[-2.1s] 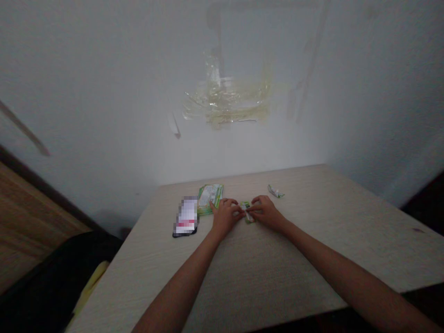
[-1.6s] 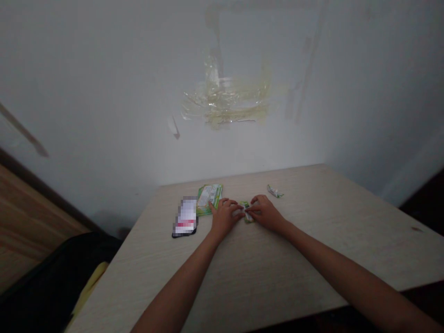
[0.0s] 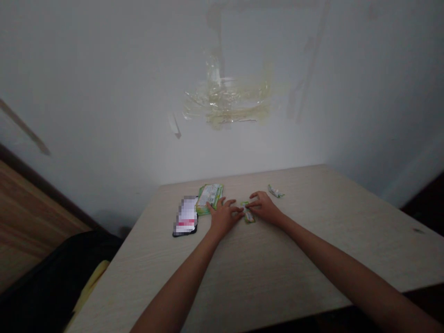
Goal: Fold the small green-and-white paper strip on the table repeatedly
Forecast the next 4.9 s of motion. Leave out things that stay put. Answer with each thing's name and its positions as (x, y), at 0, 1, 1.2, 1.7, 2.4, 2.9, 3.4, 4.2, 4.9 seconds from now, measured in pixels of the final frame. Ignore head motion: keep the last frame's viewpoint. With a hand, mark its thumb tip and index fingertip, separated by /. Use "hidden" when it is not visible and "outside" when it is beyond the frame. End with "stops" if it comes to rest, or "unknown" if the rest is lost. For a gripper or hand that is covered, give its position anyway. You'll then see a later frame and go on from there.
right hand: (249, 208)/(247, 207) (249, 211)/(244, 208) (250, 210)/(244, 208) (249, 212)/(245, 211) (249, 218)/(248, 217) (252, 222)/(249, 223) (253, 226)/(248, 228) (252, 217)/(248, 218) (254, 222)/(249, 223)

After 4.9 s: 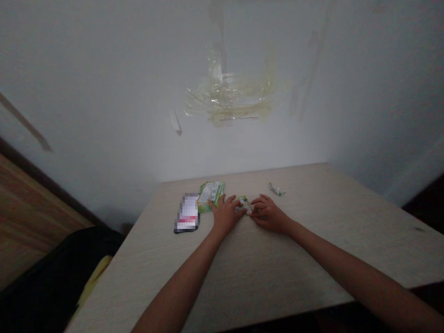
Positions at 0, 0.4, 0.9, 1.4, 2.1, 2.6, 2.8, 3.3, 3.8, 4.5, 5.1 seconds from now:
right hand: (255, 219)/(250, 220) (254, 212)/(248, 211) (253, 212)/(248, 211) (251, 214)/(249, 212) (251, 211)/(247, 209) (250, 214)/(246, 213) (249, 216)/(246, 216) (250, 220)/(245, 221) (254, 208)/(249, 208) (253, 210)/(251, 203) (255, 207)/(255, 207)

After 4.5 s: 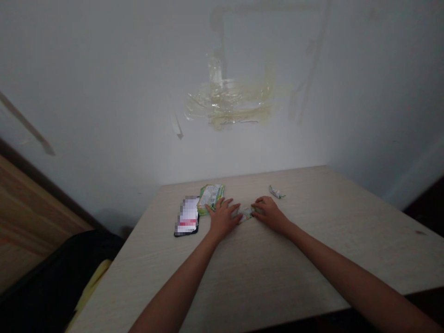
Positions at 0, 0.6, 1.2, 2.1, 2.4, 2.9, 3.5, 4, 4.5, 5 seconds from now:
left hand: (241, 216)/(240, 205) (241, 214)/(240, 205) (236, 209)/(237, 210) (239, 211)/(238, 208) (241, 214)/(239, 206) (243, 215)/(242, 208) (245, 218)/(246, 211) stops
right hand: (253, 213)/(251, 206) (255, 211)/(255, 210) (255, 207)/(257, 207) (254, 215)/(253, 214) (254, 214)/(248, 213) (253, 218)/(247, 216) (255, 212)/(251, 208) stops

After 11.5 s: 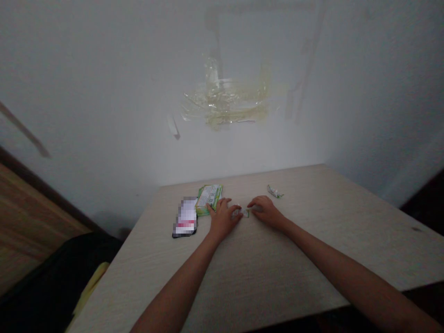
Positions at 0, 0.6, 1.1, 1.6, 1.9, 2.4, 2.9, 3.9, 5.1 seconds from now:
small green-and-white paper strip: (243, 212) (241, 210) (239, 208) (238, 206) stops
right hand: (255, 210)/(249, 208) (255, 212)/(243, 210) (256, 212)/(244, 211) (256, 212)/(245, 211) (255, 212)/(245, 210) (252, 217)/(245, 215) (252, 219)/(245, 217) (250, 218)/(243, 216) (249, 215)/(242, 212)

